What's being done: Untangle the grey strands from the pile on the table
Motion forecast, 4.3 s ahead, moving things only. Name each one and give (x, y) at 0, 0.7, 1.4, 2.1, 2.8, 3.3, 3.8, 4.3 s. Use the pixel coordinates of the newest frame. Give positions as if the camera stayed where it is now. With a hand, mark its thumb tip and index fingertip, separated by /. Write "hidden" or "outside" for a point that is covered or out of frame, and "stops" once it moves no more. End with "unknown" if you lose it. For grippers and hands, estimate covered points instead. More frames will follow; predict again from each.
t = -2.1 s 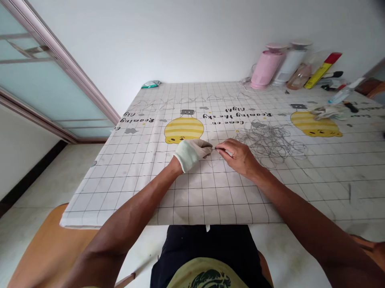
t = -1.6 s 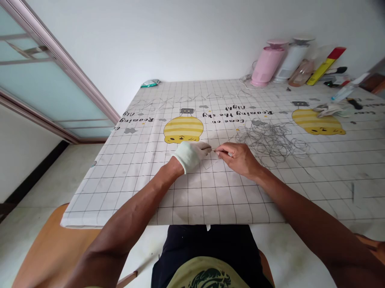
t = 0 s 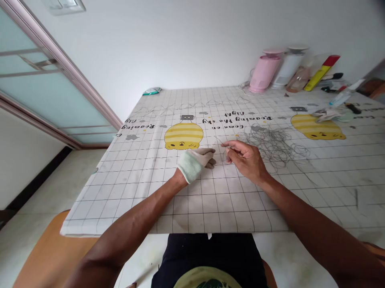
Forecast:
thin grey strand: (220, 150) (218, 149) (222, 151) (224, 142) (223, 150) (221, 147) (219, 147) (223, 147)
left hand: (210, 153)/(217, 152) (206, 145)/(208, 140) (216, 155)/(212, 161) (203, 142)/(203, 137) (217, 153)/(219, 152) (212, 148)/(213, 150) stops
right hand: (227, 150)/(221, 148) (227, 149)/(222, 148) (225, 149)/(223, 148) (232, 143)/(230, 142) (226, 149)/(222, 149) (228, 150)/(224, 147) (231, 152)/(223, 147) (234, 142)/(227, 143)

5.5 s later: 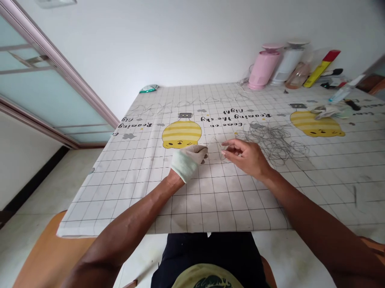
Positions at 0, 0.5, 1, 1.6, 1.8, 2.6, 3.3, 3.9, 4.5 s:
left hand: (206, 148)/(209, 155) (207, 151)/(209, 159) (208, 150)/(210, 152) (207, 147)/(209, 151) (206, 148)/(209, 152) (205, 145)/(207, 149) (204, 144)/(205, 148) (210, 147)/(213, 148) (205, 151)/(208, 144)
right hand: (222, 152)/(221, 147) (226, 152)/(221, 149) (223, 150)/(222, 151) (217, 157)/(217, 160) (216, 159)/(216, 163) (221, 158)/(213, 154) (222, 152)/(217, 151) (226, 147)/(225, 148) (225, 151)/(222, 150)

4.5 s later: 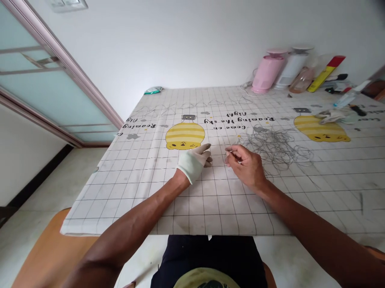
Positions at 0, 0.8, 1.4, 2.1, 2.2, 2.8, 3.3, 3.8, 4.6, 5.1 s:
thin grey strand: (221, 151) (218, 156) (224, 152) (224, 155) (224, 155) (226, 152) (221, 154) (221, 155) (219, 151) (173, 121)
left hand: (208, 153)/(211, 146) (208, 156)/(214, 153) (213, 159)/(213, 151) unknown
right hand: (228, 154)/(225, 152) (227, 157)/(225, 159) (230, 151)/(227, 152) (230, 152)/(227, 155) (230, 152)/(227, 155) (230, 151)/(228, 152) (229, 152)/(226, 153) (225, 155)/(223, 157) (228, 148)/(227, 151) (190, 120)/(193, 122)

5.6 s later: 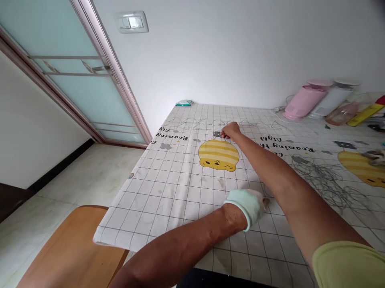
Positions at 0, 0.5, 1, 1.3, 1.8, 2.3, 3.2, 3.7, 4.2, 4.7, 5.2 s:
thin grey strand: (221, 130) (234, 130) (230, 128) (230, 128) (230, 128) hidden hidden hidden hidden hidden hidden
thin grey strand: (265, 192) (270, 189) (271, 189) (266, 191) (267, 188) (266, 184) (260, 175) (263, 174) (261, 177) (254, 174) (263, 170)
left hand: (269, 202)/(258, 206) (266, 199)/(256, 203) (266, 198)/(255, 202) (266, 201)/(256, 204) (255, 191)/(251, 193) (248, 181)/(244, 191) (248, 177)/(249, 183) (250, 173)/(251, 176) (257, 178)/(256, 187) (255, 176)/(256, 185) (250, 167)/(249, 167)
right hand: (219, 128)/(221, 128) (229, 130)/(230, 131) (223, 142)/(222, 133) (214, 139)/(214, 133) (249, 138)/(247, 134) (273, 176)/(272, 182) (271, 173)/(265, 168) (272, 175)/(273, 166) (267, 176)/(264, 183) (258, 172)/(259, 179) (281, 171)/(273, 176)

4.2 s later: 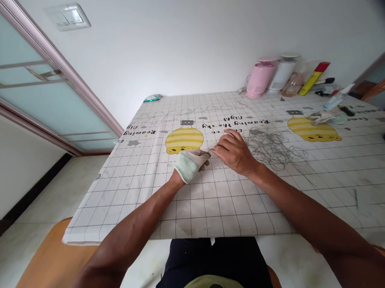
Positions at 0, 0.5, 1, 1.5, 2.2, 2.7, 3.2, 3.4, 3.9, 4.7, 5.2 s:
left hand: (210, 153)/(210, 161) (209, 153)/(211, 160) (201, 145)/(204, 145) (207, 147)/(209, 148) (203, 146)/(207, 147) (204, 150)/(208, 153) (207, 154)/(211, 157) (206, 153)/(210, 156) (202, 148)/(205, 153) (209, 147)/(210, 151) (213, 156)/(213, 149)
right hand: (215, 149)/(215, 156) (210, 148)/(213, 154) (222, 142)/(221, 149) (213, 148)/(213, 151) (217, 147)/(224, 157) (217, 144)/(219, 151) (221, 139)/(222, 147) (220, 141)/(223, 147) (217, 146)/(222, 152) (216, 153)/(223, 161) (216, 149)/(223, 157)

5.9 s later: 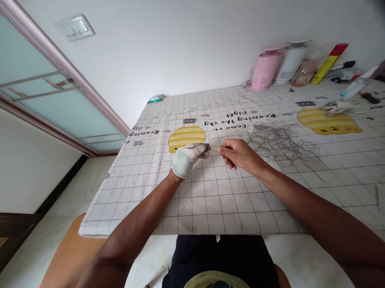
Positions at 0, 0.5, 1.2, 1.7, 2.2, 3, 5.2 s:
left hand: (207, 146)/(209, 147) (204, 142)/(208, 144) (209, 150)/(206, 136) (210, 147)/(208, 142) (216, 150)/(215, 155) (205, 150)/(208, 147) (211, 138)/(212, 136)
right hand: (214, 150)/(225, 156) (221, 145)/(227, 152) (218, 150)/(227, 158) (217, 149)/(223, 156) (215, 149)/(224, 158) (217, 157)/(224, 161) (223, 150)/(232, 155)

